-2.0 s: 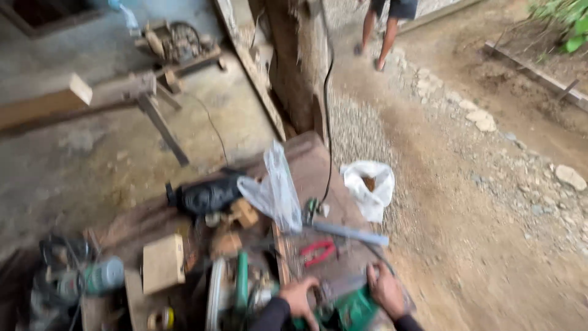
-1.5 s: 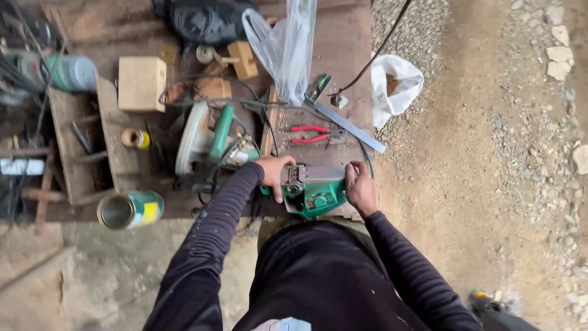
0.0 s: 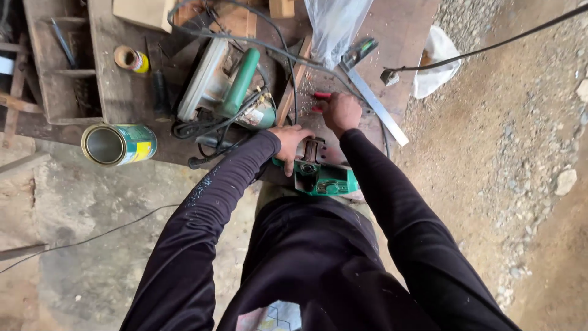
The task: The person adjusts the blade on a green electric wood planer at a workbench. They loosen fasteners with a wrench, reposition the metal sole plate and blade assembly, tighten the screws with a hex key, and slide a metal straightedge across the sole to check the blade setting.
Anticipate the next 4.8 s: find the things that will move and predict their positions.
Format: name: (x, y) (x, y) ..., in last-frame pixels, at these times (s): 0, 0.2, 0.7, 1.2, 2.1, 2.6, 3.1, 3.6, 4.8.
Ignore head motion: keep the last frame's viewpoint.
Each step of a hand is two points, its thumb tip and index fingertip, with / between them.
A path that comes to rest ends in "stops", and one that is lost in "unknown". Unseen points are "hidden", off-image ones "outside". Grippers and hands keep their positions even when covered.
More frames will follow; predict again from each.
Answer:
green electric wood planer: (323, 173) (322, 174) (331, 170) (318, 180) (312, 158) (313, 157) (313, 158) (312, 158) (306, 155)
small metal blade plate: hidden hidden hidden (349, 168) (349, 168) (349, 166) (354, 168) (376, 170) (333, 132)
left hand: (285, 174)/(314, 135) (285, 173)/(317, 135) (283, 169)/(319, 137) (270, 161)/(316, 139) (316, 151)/(291, 108) (312, 144)/(297, 109) (310, 143)/(294, 112) (311, 153)/(306, 141) (307, 152)/(297, 139)
right hand: (320, 102)/(330, 104) (321, 104)/(329, 105) (371, 143)/(371, 147) (371, 165)/(367, 165) (349, 174)/(359, 168) (358, 176)/(360, 167) (353, 182)/(367, 177) (382, 174)/(380, 171) (328, 140)/(328, 142)

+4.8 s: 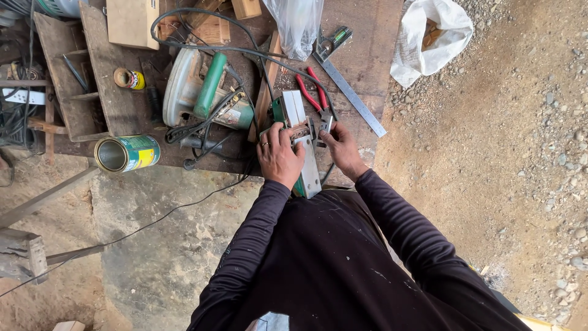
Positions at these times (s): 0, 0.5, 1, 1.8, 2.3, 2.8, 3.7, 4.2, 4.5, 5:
small metal blade plate: (326, 123) (315, 122) (307, 125) stops
left hand: (300, 144)/(289, 133) (298, 144)/(288, 132) (297, 143)/(288, 136) (297, 137)/(287, 131) (296, 133)/(289, 132) stops
right hand: (322, 132)/(322, 134) (313, 131)/(315, 130) (312, 130)/(316, 122) (304, 134)/(303, 128) (312, 126)/(315, 120) (313, 128)/(314, 124) stops

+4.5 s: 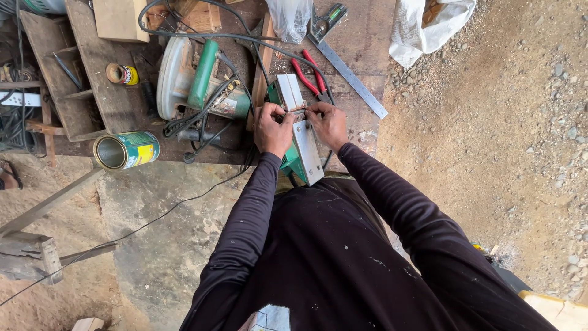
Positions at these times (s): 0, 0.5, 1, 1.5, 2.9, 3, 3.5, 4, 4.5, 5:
left hand: (292, 114)/(281, 115) (290, 114)/(280, 115) (291, 111)/(280, 114) (290, 110)/(279, 113) (289, 111)/(279, 113) (289, 111)/(279, 114) (283, 112)/(275, 113) (289, 105)/(281, 107) stops
right hand: (308, 112)/(310, 110) (308, 112)/(309, 110) (322, 117)/(322, 106) (305, 117)/(306, 110) (300, 116)/(305, 116) (299, 116)/(304, 108) (295, 113)/(297, 112) (298, 104)/(310, 108) (297, 104)/(304, 102) (300, 103)/(308, 100)

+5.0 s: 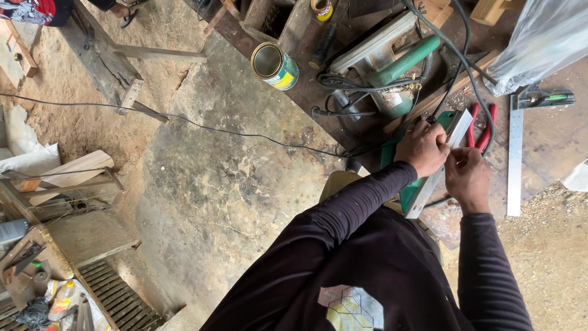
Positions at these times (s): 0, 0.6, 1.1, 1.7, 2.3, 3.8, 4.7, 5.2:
right hand: (450, 153)/(456, 156) (450, 150)/(456, 154) (451, 150)/(457, 152) (454, 150)/(457, 150) (450, 148)/(456, 148) (449, 160)/(452, 157) (453, 166)/(457, 164) (448, 165)/(453, 163)

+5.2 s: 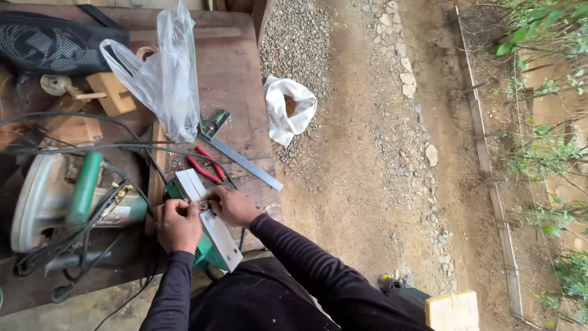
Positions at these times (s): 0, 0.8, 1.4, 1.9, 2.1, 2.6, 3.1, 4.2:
green electric wood planer: (204, 223) (202, 222) (207, 214) (211, 213) (225, 222) (255, 229) (262, 233) (251, 236)
left hand: (195, 204)/(185, 209) (194, 203)/(182, 205) (199, 203)/(189, 204) (197, 218)/(186, 213) (221, 237)/(215, 232) (228, 246)/(218, 209) (240, 261)/(236, 216) (237, 265)/(233, 216)
right hand: (212, 203)/(214, 197) (213, 202)/(215, 197) (202, 252)/(230, 208) (240, 235)/(242, 204) (257, 223)/(254, 198) (284, 223)/(289, 207) (288, 214)/(292, 202) (249, 218)/(240, 214)

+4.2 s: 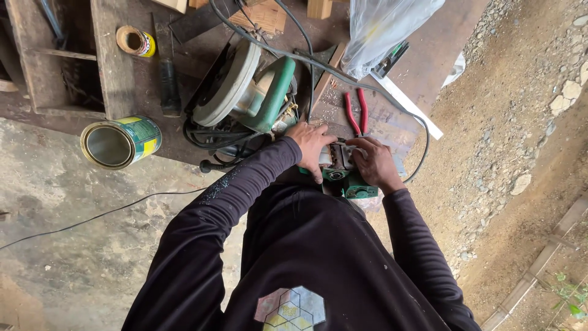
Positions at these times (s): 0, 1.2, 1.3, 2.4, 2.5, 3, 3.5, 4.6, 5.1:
green electric wood planer: (345, 168) (347, 170) (347, 170) (345, 170) (344, 170) (343, 168) (345, 167) (339, 162) (370, 147)
left hand: (317, 185)/(333, 136) (316, 184)/(336, 136) (316, 183)/(336, 136) (311, 175)/(339, 136) (310, 174)/(340, 135) (309, 173)/(341, 132) (311, 172)/(337, 130) (308, 171)/(337, 127) (338, 149)/(368, 111)
right hand: (356, 151)/(349, 142) (351, 160)/(343, 153) (350, 161)/(342, 155) (345, 160)/(342, 154) (344, 157)/(341, 152) (341, 141)/(340, 136) (341, 139)/(343, 136) (336, 153)/(337, 145) (365, 127)/(363, 121)

